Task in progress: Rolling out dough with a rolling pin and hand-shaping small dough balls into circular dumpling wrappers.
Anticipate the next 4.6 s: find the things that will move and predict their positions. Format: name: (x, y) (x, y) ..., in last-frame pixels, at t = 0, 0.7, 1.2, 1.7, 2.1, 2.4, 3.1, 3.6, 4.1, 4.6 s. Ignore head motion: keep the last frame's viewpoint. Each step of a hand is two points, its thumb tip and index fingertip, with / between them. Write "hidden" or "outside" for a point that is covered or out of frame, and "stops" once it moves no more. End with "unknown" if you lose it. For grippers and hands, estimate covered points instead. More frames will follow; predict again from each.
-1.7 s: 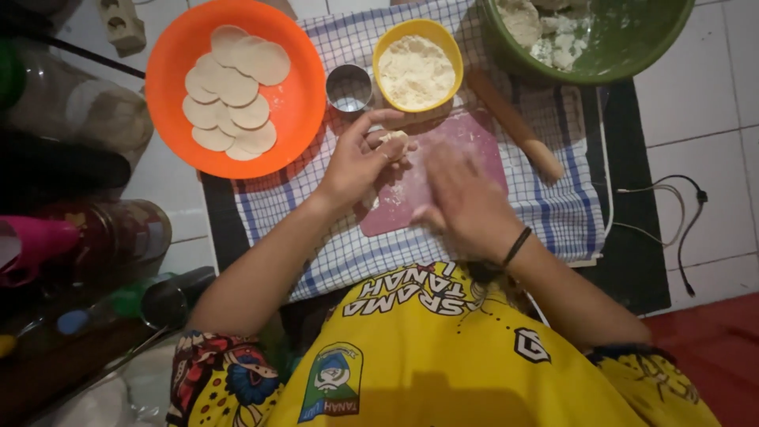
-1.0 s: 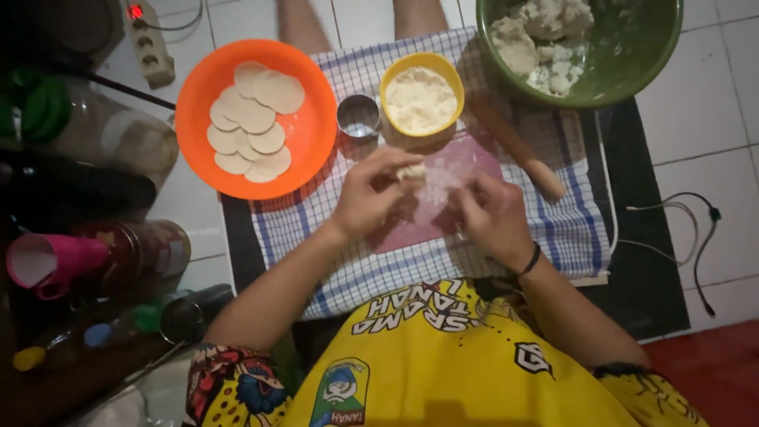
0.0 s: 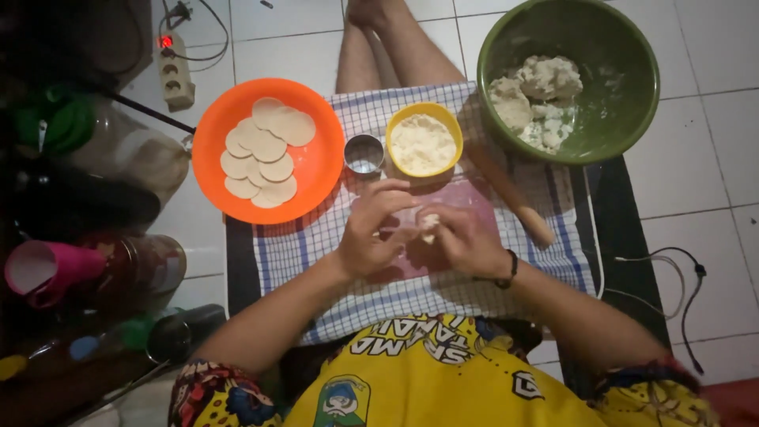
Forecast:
small piece of dough: (429, 224) (418, 220) (413, 216) (405, 223) (418, 227) (424, 235) (418, 238) (418, 241) (415, 234) (413, 233)
left hand: (421, 230)/(418, 199) (403, 198)/(406, 188) (401, 197)/(408, 189) (398, 195)/(407, 189) (399, 196)/(410, 196) stops
right hand: (427, 224)/(417, 229) (411, 224)/(396, 223) (443, 211)/(404, 204) (411, 221)/(383, 213) (417, 226)/(401, 226) (418, 233)/(410, 243) (415, 246)/(403, 242) (422, 269)/(403, 252) (412, 242)/(393, 235) (413, 246)/(395, 235)

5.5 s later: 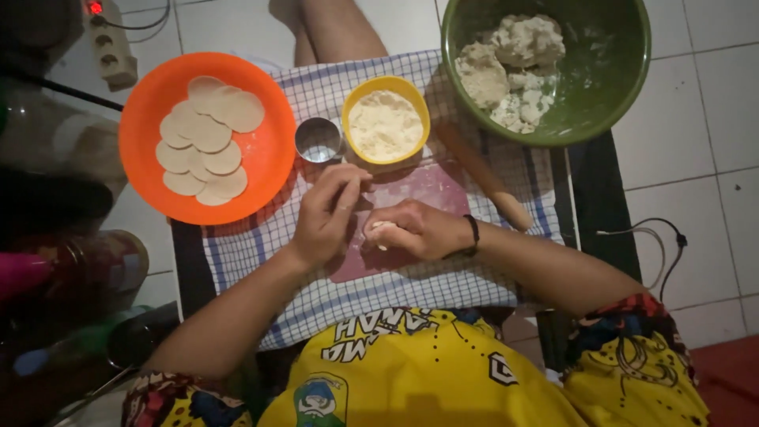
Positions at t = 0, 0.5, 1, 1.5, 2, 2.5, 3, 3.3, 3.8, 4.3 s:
small piece of dough: (382, 230) (366, 238) (374, 237) (369, 242) (372, 249) (374, 239) (380, 246) (384, 250) hidden hidden
left hand: (353, 184)/(369, 180) (355, 184)/(369, 185) (353, 186)/(370, 186) (356, 190)/(369, 192) stops
right hand: (373, 231)/(371, 246) (375, 231)/(350, 235) (374, 247)/(356, 238) (367, 258)/(349, 250) (368, 248)/(358, 253) (367, 261)/(354, 242) (371, 255)/(361, 256) (369, 275)/(359, 261) (372, 242)/(367, 252) (385, 231)/(421, 264)

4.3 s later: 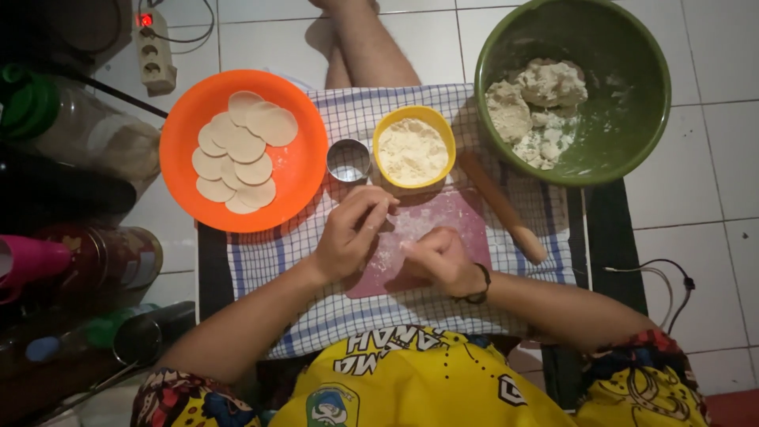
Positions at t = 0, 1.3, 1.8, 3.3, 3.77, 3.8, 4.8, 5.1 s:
left hand: (383, 205)/(395, 208) (381, 202)/(394, 202) (372, 197)/(394, 194) (373, 201)/(393, 200) (378, 200)/(395, 199) (379, 201)/(395, 200) (379, 196)/(396, 188) (382, 200)/(398, 190)
right hand: (405, 243)/(437, 279) (396, 247)/(402, 266) (383, 269)/(375, 241) (396, 262)/(382, 253) (388, 261)/(376, 264) (387, 264)/(375, 267) (386, 255)/(379, 258) (391, 246)/(391, 264)

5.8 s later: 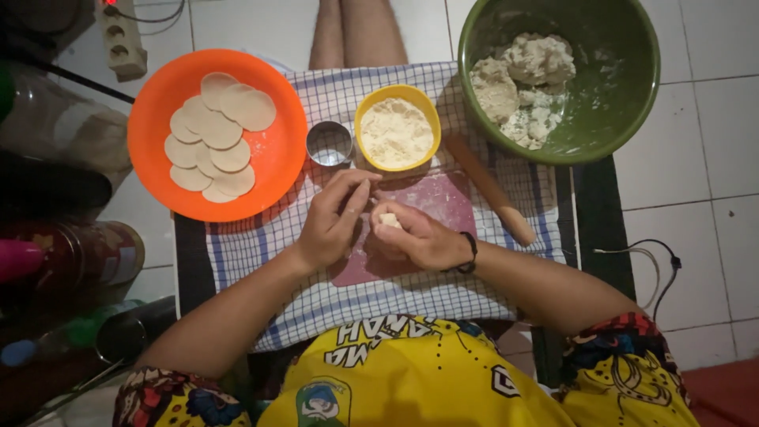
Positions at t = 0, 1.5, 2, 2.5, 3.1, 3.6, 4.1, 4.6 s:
small piece of dough: (389, 221) (392, 239) (395, 246) (387, 237) (397, 247) (377, 248) (372, 242) (375, 252)
left hand: (363, 188)/(381, 182) (363, 192)/(379, 189) (367, 194)/(380, 191) (366, 193)/(377, 191) (375, 199)/(383, 191) (375, 199)/(383, 188) (375, 198)/(384, 188) (373, 202)/(386, 197)
right hand: (381, 224)/(379, 236) (367, 272)/(375, 250) (372, 249)/(386, 262) (374, 261)/(368, 245) (372, 245)/(382, 260) (374, 253)/(358, 250) (370, 245)/(354, 253) (369, 262)/(367, 260)

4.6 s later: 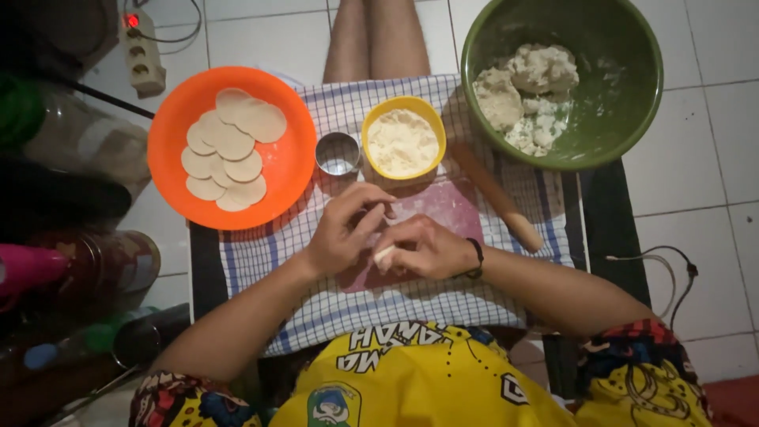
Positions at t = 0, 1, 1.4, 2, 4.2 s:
small piece of dough: (384, 255) (378, 219) (388, 217) (388, 229) (415, 195)
left hand: (383, 206)/(395, 201) (359, 195)/(380, 231) (381, 207)/(386, 240) (381, 217)/(372, 238) unknown
right hand: (378, 264)/(376, 263) (390, 216)/(379, 207) (391, 218)/(387, 221) (390, 232)/(389, 232) (433, 256)/(430, 239)

